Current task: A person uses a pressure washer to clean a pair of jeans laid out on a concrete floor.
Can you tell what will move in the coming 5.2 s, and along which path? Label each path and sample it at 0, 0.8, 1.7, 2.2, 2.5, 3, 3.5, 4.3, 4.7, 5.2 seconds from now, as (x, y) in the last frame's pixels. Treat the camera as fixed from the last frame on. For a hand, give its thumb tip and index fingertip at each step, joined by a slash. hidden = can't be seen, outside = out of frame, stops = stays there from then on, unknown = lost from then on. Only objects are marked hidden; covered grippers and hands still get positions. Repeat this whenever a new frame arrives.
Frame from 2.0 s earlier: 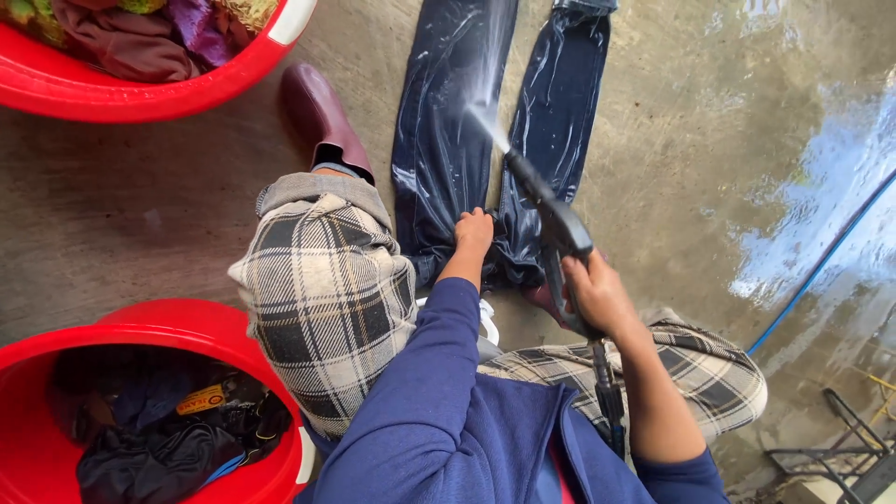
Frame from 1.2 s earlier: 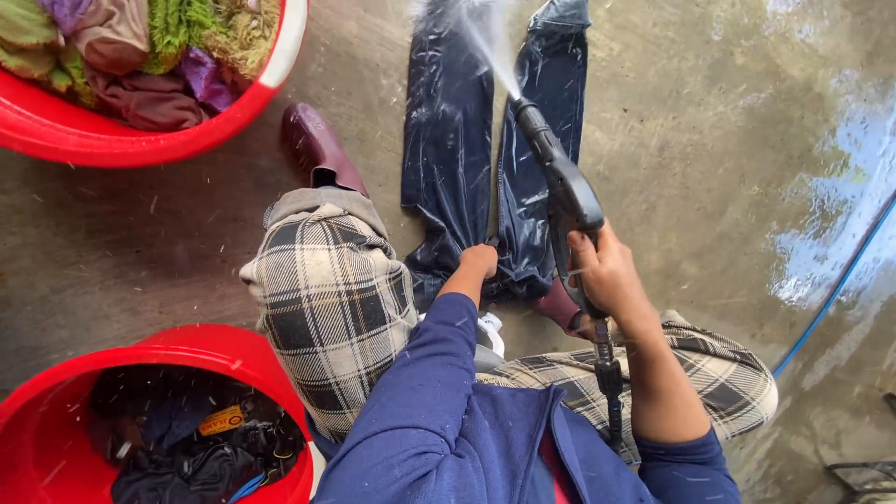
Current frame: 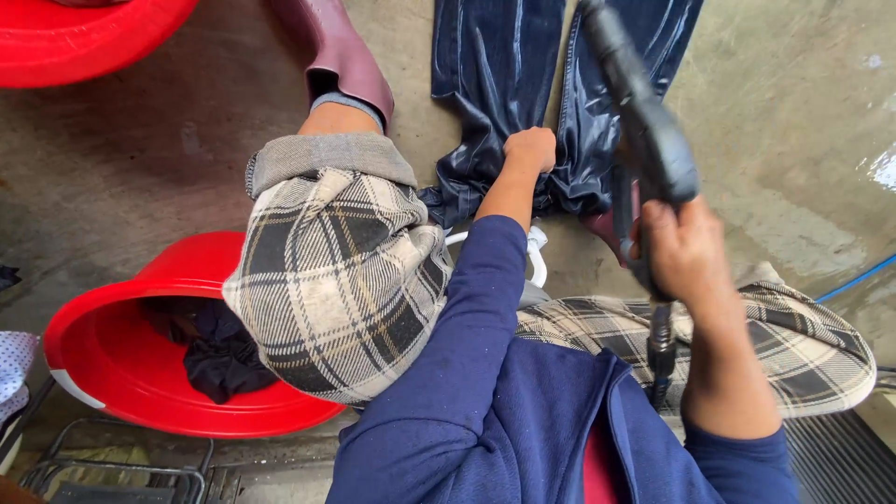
dark blue jeans: (532, 91) (524, 82) (542, 59) (541, 56) (539, 65) (539, 47) (600, 47) (536, 58) (599, 54) (638, 120)
black pressure washer gun: (655, 154) (596, 144) (550, 205) (568, 177) (549, 176) (564, 159) (604, 138) (607, 155) (607, 167) (607, 167)
left hand: (538, 159)/(545, 155) (548, 162)/(540, 151) (552, 155)/(543, 151) (483, 94)/(486, 85) (478, 102)/(471, 98) (487, 115)/(478, 115) (531, 122)/(530, 82) outside outside (488, 84)/(498, 63)
right hand: (653, 204)/(654, 215) (601, 190)/(610, 188) (565, 250)/(570, 221) (590, 226)/(597, 201) (574, 218)/(575, 193) (587, 211)/(591, 186) (638, 198)/(641, 172) (628, 196)/(640, 175) (692, 79)/(710, 37) (649, 90)/(638, 98)

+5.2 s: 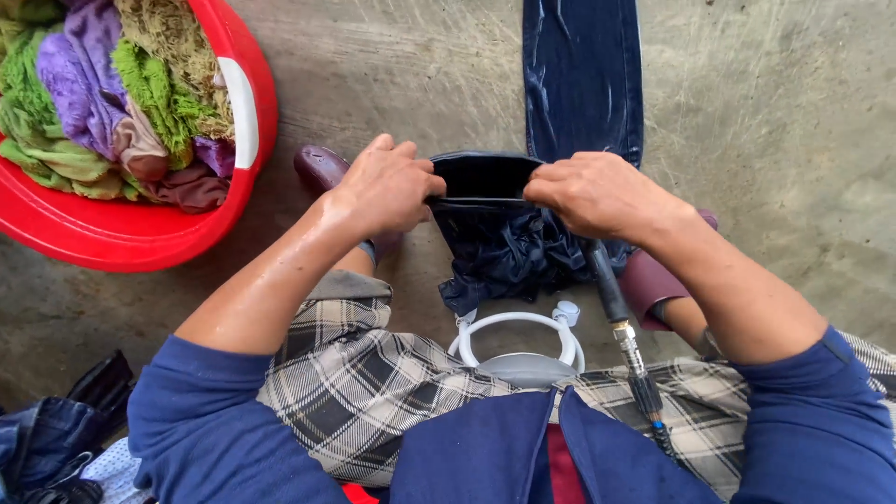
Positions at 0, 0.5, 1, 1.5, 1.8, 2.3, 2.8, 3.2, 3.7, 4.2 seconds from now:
dark blue jeans: (539, 217) (472, 117) (471, 126) (497, 155) (490, 160) (480, 161) (480, 166) (480, 165) (464, 171) (469, 166)
black pressure washer gun: (599, 263) (599, 263) (599, 263) (610, 240) (638, 190) (615, 162) (545, 211) (559, 233) (548, 243) (505, 233)
left hand: (429, 215)/(436, 198) (354, 79)/(367, 65) (458, 38)/(452, 3) (527, 235)/(515, 199) (518, 225)/(499, 182) (482, 211)/(493, 177) (485, 212)/(504, 175) (488, 212)/(507, 177) (509, 191)/(501, 172) (493, 211)/(508, 177)
right hand: (537, 195)/(536, 201) (500, 28)/(482, 25) (544, 157)/(563, 96) (613, 261)/(608, 260) (642, 237)/(631, 237) (621, 220)/(608, 222) (549, 256)/(556, 257) (570, 266)/(572, 278) (571, 299)/(570, 272) (514, 279)/(519, 282)

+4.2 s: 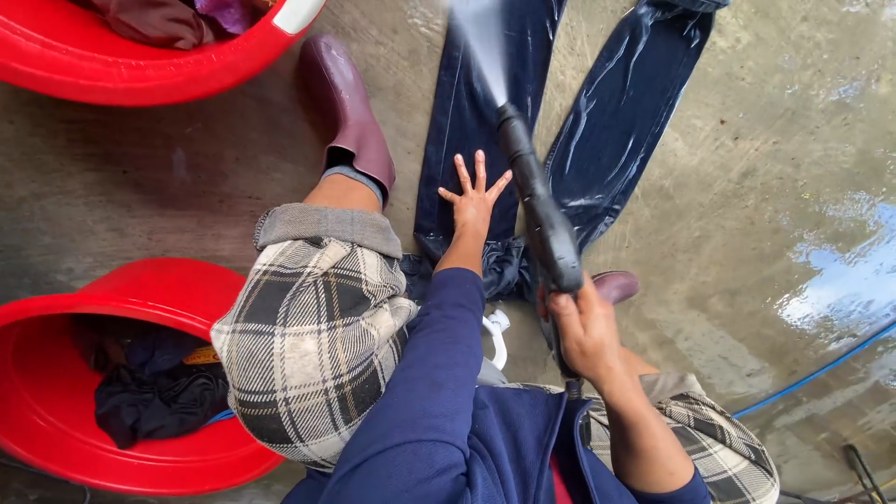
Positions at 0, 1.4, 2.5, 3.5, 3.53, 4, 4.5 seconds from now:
dark blue jeans: (497, 147) (522, 125) (526, 131) (528, 132) (529, 131) (526, 130) (518, 141)
black pressure washer gun: (552, 241) (666, 197) (623, 200) (609, 197) (612, 196) (608, 186) (588, 189)
left hand: (479, 197)/(511, 172) (485, 20)/outside (478, 25)/(480, 9) (491, 40)/(503, 18) (491, 39)/(503, 20) (473, 29)/(473, 14) (466, 29)/(463, 20)
right hand: (555, 291)/(548, 293) (664, 244)/(629, 253) (626, 246)/(598, 257) (608, 241)/(587, 249) (612, 239)/(590, 247) (608, 230)/(587, 242) (587, 233)/(570, 244)

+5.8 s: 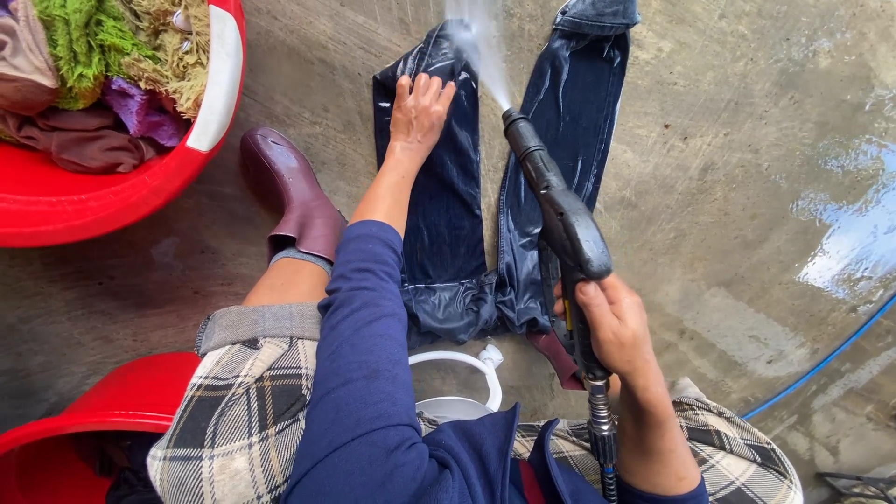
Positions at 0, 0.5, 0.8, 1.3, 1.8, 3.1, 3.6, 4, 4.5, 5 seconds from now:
dark blue jeans: (469, 189) (470, 184) (476, 190) (528, 203) (516, 221) (567, 266) (581, 276) (576, 215) (518, 180) (501, 188)
black pressure washer gun: (575, 238) (546, 228) (628, 244) (658, 250) (637, 248) (598, 275) (598, 275) (598, 275) (592, 261) (682, 251)
left hand: (440, 91)/(449, 86) (434, 100)/(445, 85) (379, 46)/(389, 35) (531, 178)/(532, 173) (527, 195)/(538, 196) (591, 206)/(592, 196) (581, 194)/(593, 175) (567, 2)/outside (519, 255)/(531, 229) (502, 304)/(524, 297)
right hand: (582, 282)/(562, 290) (557, 276)/(544, 287) (637, 293)/(613, 295) (663, 269)/(651, 280) (626, 235)/(659, 209) (682, 230)/(693, 217) (689, 232)/(711, 229) (775, 100)/(797, 99) (560, 283)/(607, 249) (655, 298)/(663, 280)

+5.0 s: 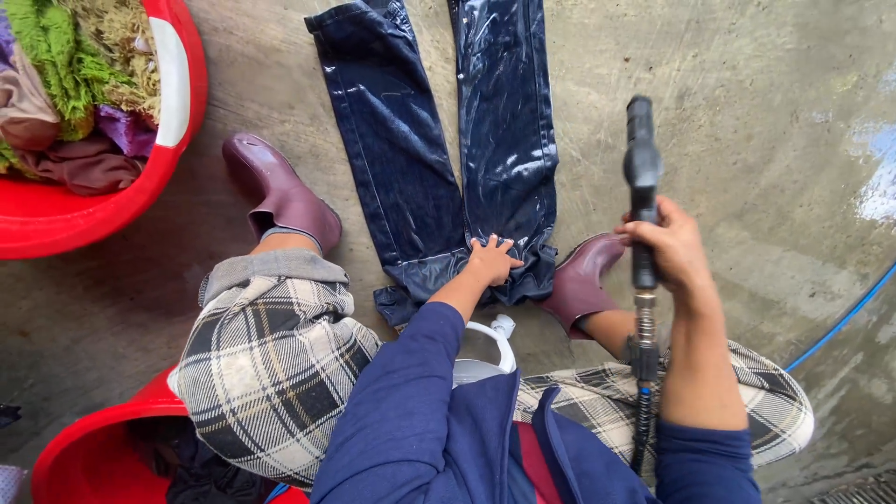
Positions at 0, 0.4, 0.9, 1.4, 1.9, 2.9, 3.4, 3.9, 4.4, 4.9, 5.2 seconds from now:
black pressure washer gun: (643, 175) (673, 173) (667, 190) (577, 260) (542, 205) (594, 230) (584, 200) (571, 184) (603, 227) (543, 240) (554, 217)
left hand: (499, 273)/(522, 265) (502, 262)/(506, 221) (502, 268)/(508, 243) (512, 276)/(513, 251) (516, 272)/(509, 249) (521, 224)/(537, 209) (513, 218)/(515, 217) (525, 243)/(515, 226) (530, 279)/(518, 259) (525, 273)/(518, 263) (526, 264)/(516, 265)
right hand: (624, 227)/(632, 209) (657, 227)/(657, 206) (648, 237)/(646, 236) (582, 297)/(571, 311) (549, 236)/(542, 258) (598, 255)/(587, 277) (588, 233)/(576, 256) (572, 214)/(563, 239) (606, 251)/(596, 273) (548, 263)/(547, 278) (561, 247)/(555, 268)

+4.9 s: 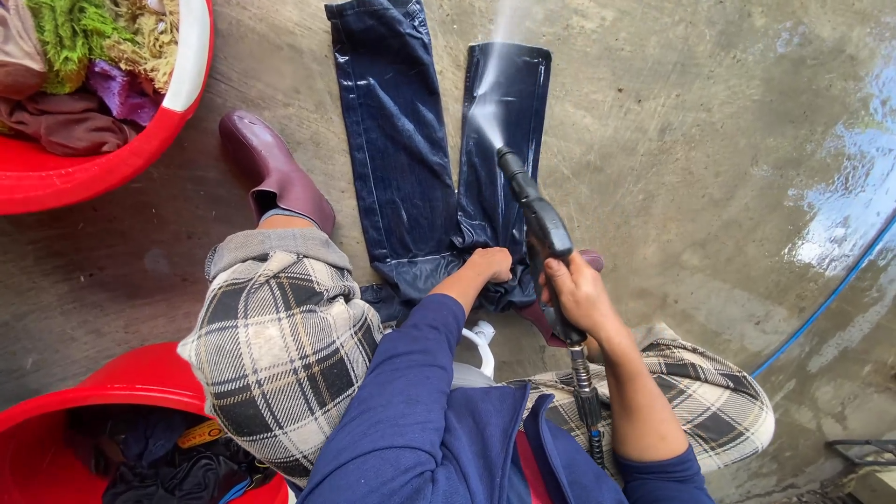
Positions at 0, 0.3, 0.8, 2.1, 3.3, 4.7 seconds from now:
dark blue jeans: (465, 175) (464, 175) (477, 164) (480, 178) (483, 177) (461, 153)
black pressure washer gun: (546, 235) (562, 211) (622, 202) (578, 210) (590, 205) (632, 236)
left hand: (512, 275)/(505, 266) (514, 267)/(503, 267) (477, 69)/(474, 43) (486, 112)/(495, 102) (474, 92)/(482, 90) (487, 74)/(486, 59)
right hand: (549, 257)/(546, 273) (566, 240)/(558, 261) (623, 233)/(603, 250) (581, 234)/(570, 253) (594, 234)/(575, 253) (616, 233)/(642, 237)

